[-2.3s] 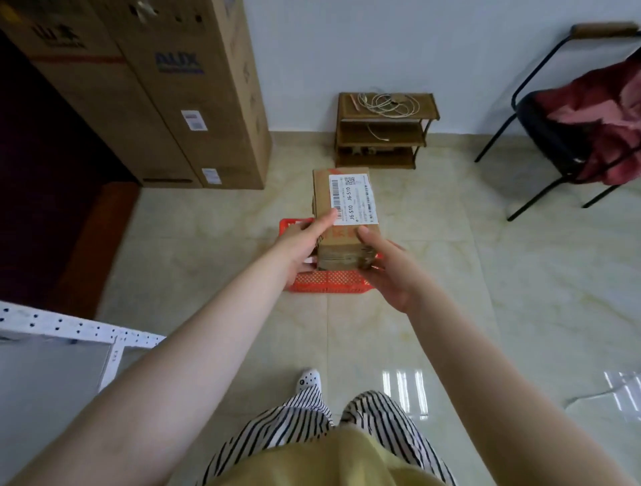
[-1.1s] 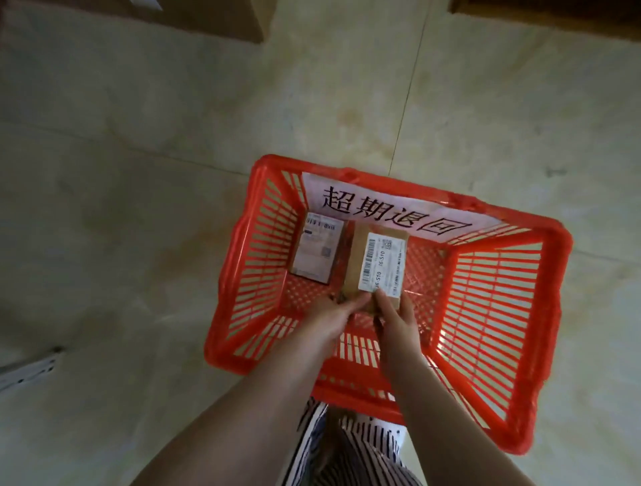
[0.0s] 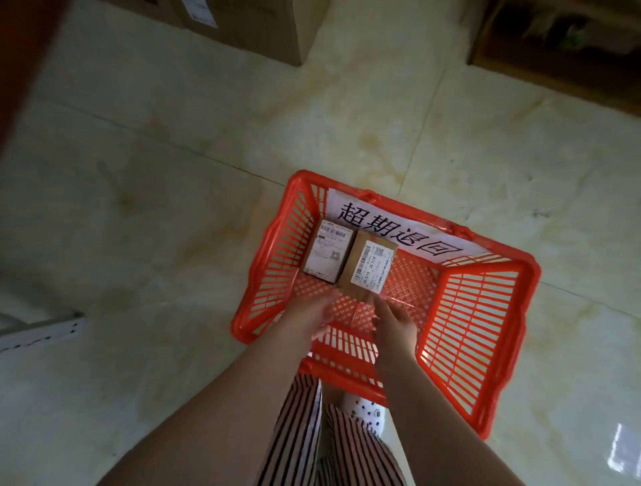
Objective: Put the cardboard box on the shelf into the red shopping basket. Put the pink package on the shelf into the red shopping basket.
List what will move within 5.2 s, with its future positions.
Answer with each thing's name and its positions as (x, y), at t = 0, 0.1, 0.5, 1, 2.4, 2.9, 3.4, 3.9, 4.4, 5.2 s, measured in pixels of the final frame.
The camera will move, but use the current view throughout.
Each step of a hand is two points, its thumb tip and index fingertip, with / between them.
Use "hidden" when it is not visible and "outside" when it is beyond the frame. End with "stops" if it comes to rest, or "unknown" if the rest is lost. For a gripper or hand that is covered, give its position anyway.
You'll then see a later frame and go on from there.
left hand: (340, 293)/(335, 300) (321, 293)/(320, 294) unknown
right hand: (372, 294)/(375, 299) (362, 296)/(360, 291) unknown

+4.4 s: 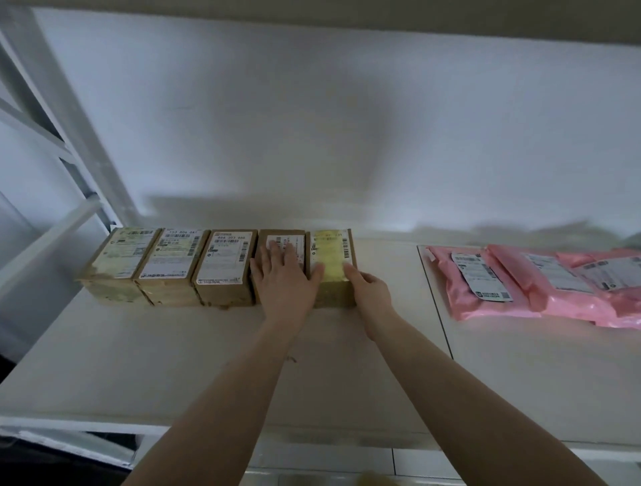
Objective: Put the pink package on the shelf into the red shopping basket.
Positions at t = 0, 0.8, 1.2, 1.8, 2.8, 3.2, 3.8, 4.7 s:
flat pink package with dark-edged label: (477, 282) (477, 282) (470, 277) (449, 278) (425, 246) (421, 246) (389, 278) (386, 280)
left hand: (320, 260)/(284, 239) (374, 240)/(347, 219) (483, 286)/(445, 288) (473, 297)/(456, 295) (416, 275)/(404, 267) (408, 275)/(396, 264) (376, 285)/(338, 250) (523, 280)/(472, 255)
right hand: (344, 257)/(344, 271) (403, 266)/(393, 284) (498, 303)/(483, 324) (495, 299)/(491, 318) (458, 281)/(465, 269) (448, 284)/(457, 272) (411, 290)/(427, 284) (548, 298)/(540, 321)

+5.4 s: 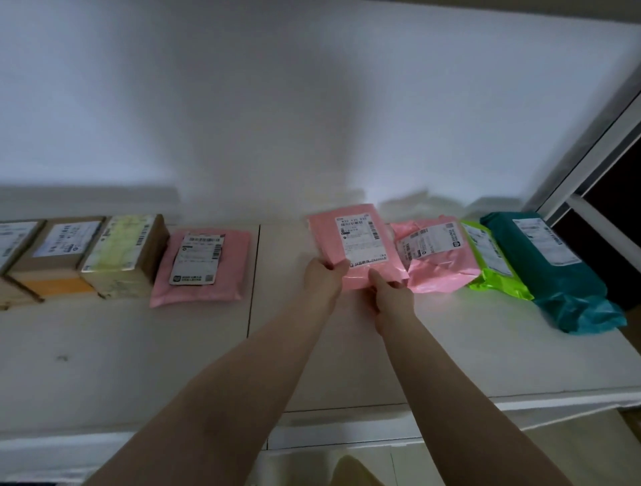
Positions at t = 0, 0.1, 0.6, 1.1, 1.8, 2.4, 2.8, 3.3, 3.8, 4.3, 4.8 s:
smooth pink package with white label: (357, 246) (342, 238) (268, 245) (286, 319) outside hidden hidden outside outside outside outside
left hand: (346, 263)/(338, 269) (332, 261)/(326, 266) (254, 262)/(248, 260) (261, 339)/(257, 328) outside outside outside outside outside outside outside
right hand: (370, 274)/(370, 281) (359, 268)/(358, 275) (303, 270)/(305, 262) (308, 361)/(309, 345) outside unknown

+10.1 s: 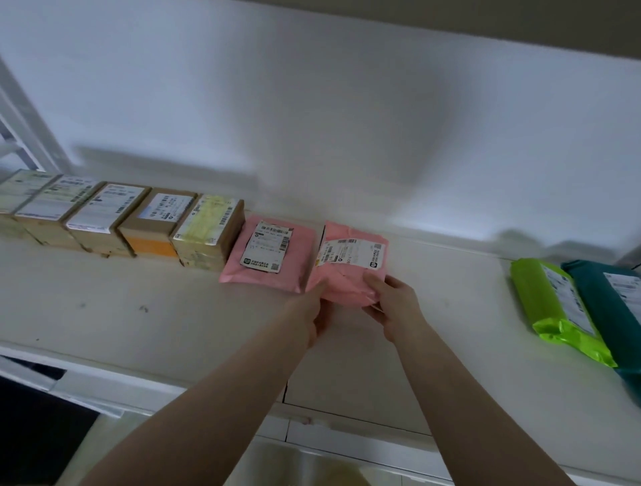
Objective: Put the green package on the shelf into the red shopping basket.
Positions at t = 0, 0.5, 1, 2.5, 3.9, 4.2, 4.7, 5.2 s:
crumpled pink package with crosswise label: (350, 263) (339, 260) (339, 260) (332, 258) stops
lime green package: (559, 308) (559, 308) (559, 308) (557, 303) (428, 276) (419, 279) stops
left hand: (331, 278)/(335, 293) (321, 277)/(338, 306) (334, 278)/(350, 313) (578, 311)/(553, 313) (404, 305)/(397, 283) (388, 309)/(384, 284) stops
right hand: (365, 276)/(364, 271) (355, 267)/(352, 269) (354, 268)/(352, 278) (590, 336)/(568, 339) (458, 319)/(454, 307) (446, 323)/(443, 309) (438, 322)/(435, 308) (439, 322)/(436, 307)

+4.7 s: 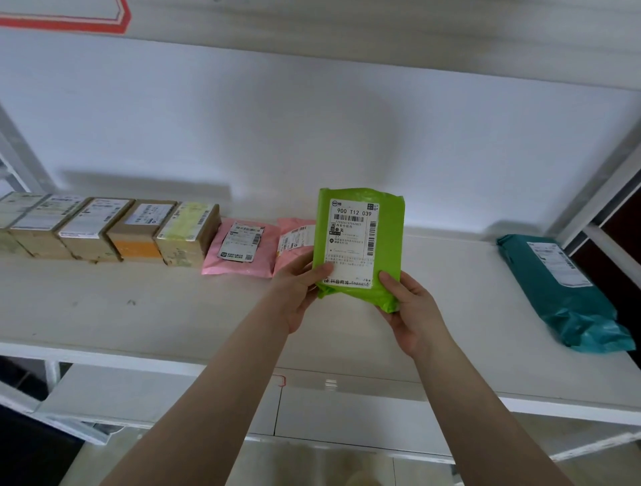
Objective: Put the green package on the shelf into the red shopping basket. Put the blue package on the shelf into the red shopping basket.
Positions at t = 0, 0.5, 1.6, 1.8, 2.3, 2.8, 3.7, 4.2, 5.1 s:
lime green package: (360, 248) (362, 250) (371, 265) (363, 262) (354, 259) stops
teal blue package: (561, 291) (561, 291) (561, 291) (561, 291) (561, 291) (546, 285) (507, 286) (487, 249) (415, 234)
left hand: (333, 269)/(332, 252) (337, 270)/(335, 253) (361, 271)/(359, 279) (356, 268)/(347, 278) (380, 277)/(370, 292) (520, 266)/(495, 284) (528, 267)/(516, 277) (483, 239)/(440, 251) (408, 256)/(395, 250)
right hand: (377, 276)/(375, 265) (379, 277)/(378, 266) (391, 276)/(391, 277) (386, 273)/(385, 274) (403, 263)/(409, 265) (568, 260)/(576, 266) (543, 279)/(555, 284) (506, 256)/(519, 260) (432, 266)/(430, 267)

